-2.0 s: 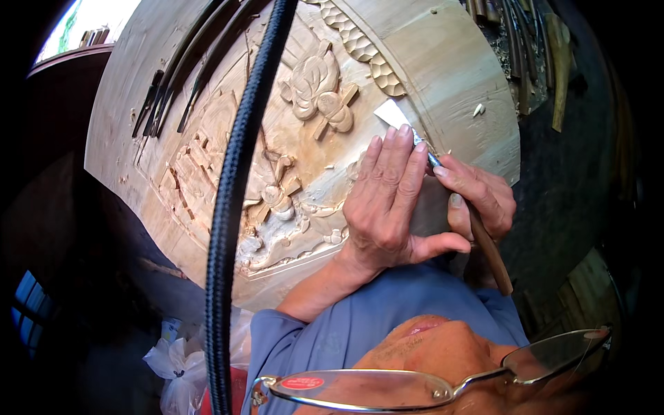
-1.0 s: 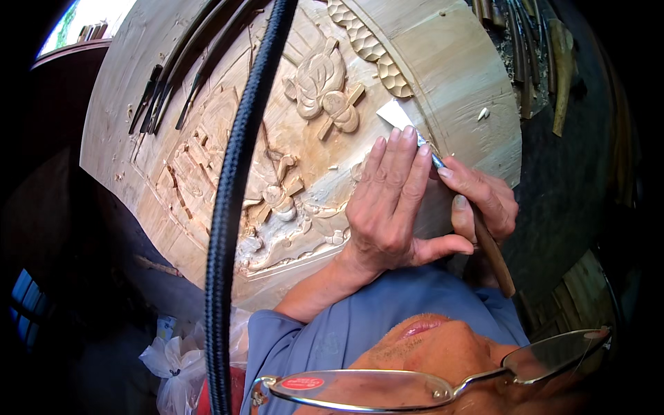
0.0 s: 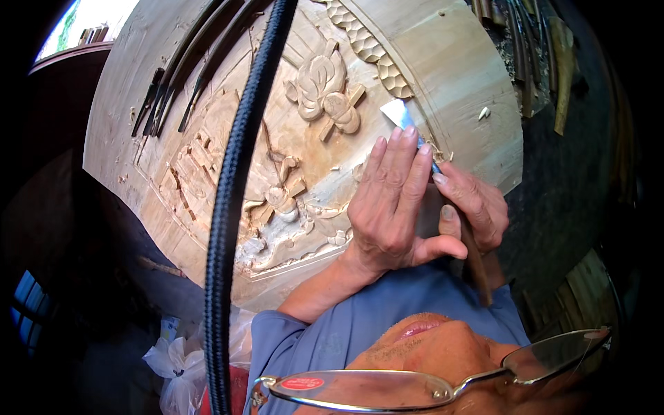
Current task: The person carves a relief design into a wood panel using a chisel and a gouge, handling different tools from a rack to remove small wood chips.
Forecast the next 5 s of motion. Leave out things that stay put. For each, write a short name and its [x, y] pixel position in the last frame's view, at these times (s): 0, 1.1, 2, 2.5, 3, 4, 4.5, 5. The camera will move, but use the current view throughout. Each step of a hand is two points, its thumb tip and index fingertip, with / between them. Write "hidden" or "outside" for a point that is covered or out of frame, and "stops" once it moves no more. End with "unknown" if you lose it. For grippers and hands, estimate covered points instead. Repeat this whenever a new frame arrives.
wide flat chisel with wooden handle: [448, 191] [421, 206] [429, 206] [394, 201] [503, 192] [458, 193] [521, 176] hidden
left hand: [468, 257]/[421, 147] [448, 260]/[420, 150] [422, 235]/[406, 158] [320, 230]/[390, 146] [444, 239]/[420, 169] [457, 234]/[427, 149] [444, 211]/[428, 174] [437, 192]/[431, 173]
right hand: [441, 199]/[444, 176] [409, 194]/[419, 171] [402, 221]/[420, 185] [350, 207]/[379, 169] [478, 152]/[499, 133] [442, 180]/[447, 163] [473, 125]/[486, 109] [516, 17]/outside

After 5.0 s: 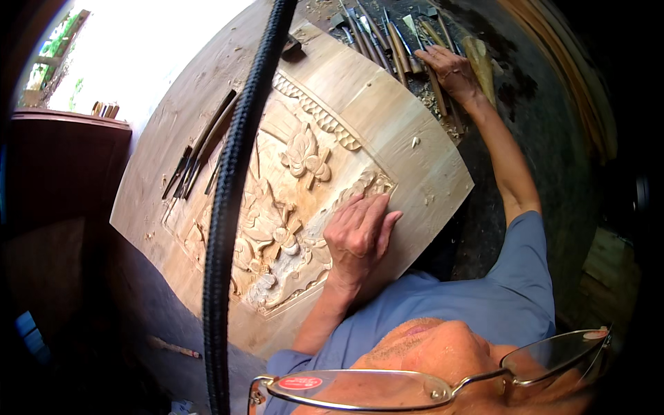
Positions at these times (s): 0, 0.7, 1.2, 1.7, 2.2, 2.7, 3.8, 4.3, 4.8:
wide flat chisel with wooden handle: [428, 64] [427, 91] stops
narrow gouge with dark wooden handle: hidden hidden hidden [350, 29] [382, 27] [438, 162] [399, 200] stops
left hand: [397, 211]/[387, 198] [402, 211]/[389, 199] [400, 209]/[389, 200] [401, 209]/[392, 198] [400, 207]/[388, 192] [392, 205]/[372, 179] [421, 237]/[377, 175] [432, 243]/[380, 173] [432, 250]/[376, 174]
right hand: [434, 59]/[419, 48] [432, 60]/[443, 57] [432, 40]/[435, 39] [355, 32]/[353, 20] [384, 16]/[366, 15] [448, 192]/[440, 152] [406, 219]/[399, 189] [418, 205]/[403, 183] [411, 208]/[400, 188]

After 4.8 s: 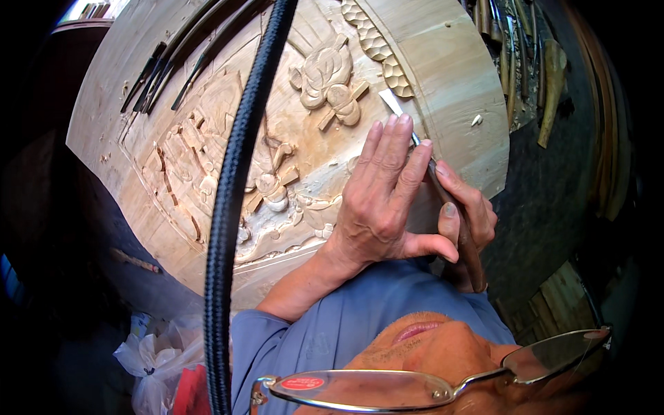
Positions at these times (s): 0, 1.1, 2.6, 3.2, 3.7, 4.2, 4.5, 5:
narrow gouge with dark wooden handle: [442, 187] [444, 186] [441, 182] [437, 183] [435, 180] [428, 164] [436, 186] [449, 188]
left hand: [456, 261]/[424, 139] [461, 255]/[426, 142] [459, 232]/[425, 136] [459, 246]/[422, 140] [458, 231]/[423, 136] [454, 220]/[416, 126] [460, 241]/[426, 148] [461, 240]/[434, 152]
right hand: [450, 199]/[445, 168] [454, 198]/[448, 169] [447, 190]/[443, 165] [445, 194]/[442, 167] [444, 191]/[440, 162] [431, 172]/[431, 146] [443, 199]/[441, 173] [460, 202]/[454, 173]

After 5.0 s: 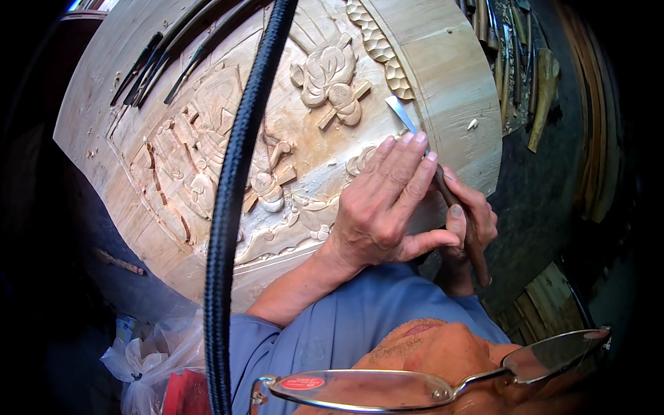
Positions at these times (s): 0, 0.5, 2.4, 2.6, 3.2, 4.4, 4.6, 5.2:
narrow gouge with dark wooden handle: [446, 190] [451, 186] [455, 174] [455, 172] [445, 184] [437, 183] stops
left hand: [458, 240]/[433, 154] [458, 240]/[437, 154] [457, 226]/[437, 147] [457, 226]/[436, 146] [457, 255]/[428, 149] [459, 240]/[425, 146] unknown
right hand: [456, 204]/[450, 175] [464, 207]/[457, 174] [469, 191]/[458, 163] [468, 188]/[457, 161] [455, 198]/[449, 168] [450, 197]/[444, 170] [449, 195]/[442, 168] [447, 190]/[441, 165]

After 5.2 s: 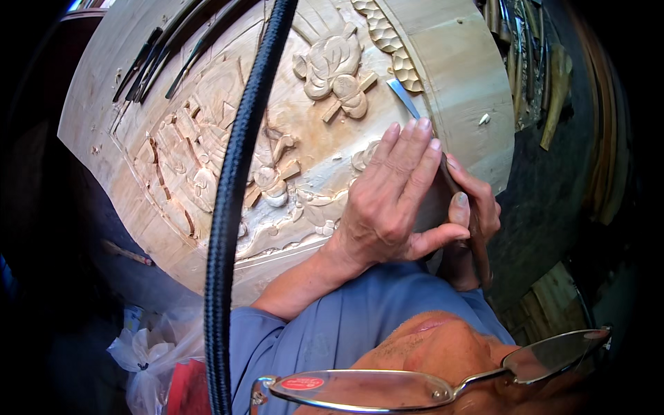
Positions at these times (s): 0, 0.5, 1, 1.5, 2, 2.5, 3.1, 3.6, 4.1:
narrow gouge with dark wooden handle: [448, 178] [450, 184] [445, 175] [435, 181] [433, 176] [433, 175] [482, 167] [420, 175] [403, 172]
left hand: [466, 225]/[434, 137] [466, 240]/[436, 146] [462, 222]/[431, 134] [458, 238]/[425, 139] [461, 242]/[425, 135] [455, 221]/[426, 135] [454, 235]/[427, 145] [448, 263]/[413, 134] [431, 261]/[398, 124]
right hand: [457, 187]/[452, 160] [458, 193]/[455, 165] [452, 181]/[447, 154] [443, 188]/[440, 161] [441, 186]/[441, 156] [441, 184]/[440, 158] [459, 205]/[480, 160] [404, 184]/[430, 152] [389, 168]/[411, 136]

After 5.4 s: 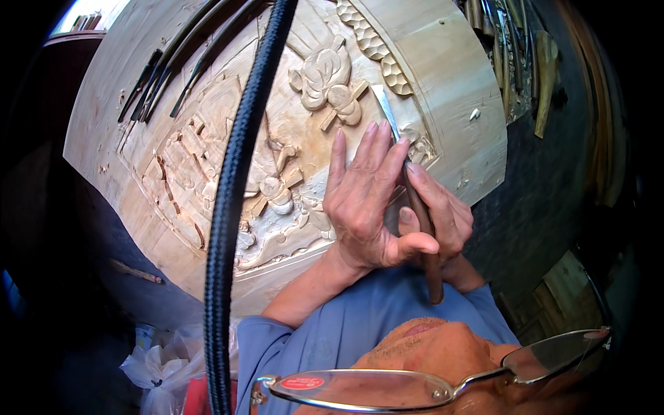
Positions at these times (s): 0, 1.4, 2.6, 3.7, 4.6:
left hand: [443, 255]/[400, 140] [437, 243]/[398, 138] [446, 234]/[399, 132] [445, 239]/[402, 127] [439, 216]/[395, 123]
right hand: [405, 202]/[417, 167] [410, 198]/[415, 169] [416, 188]/[418, 159] [418, 182]/[424, 155] [410, 176]/[417, 149]

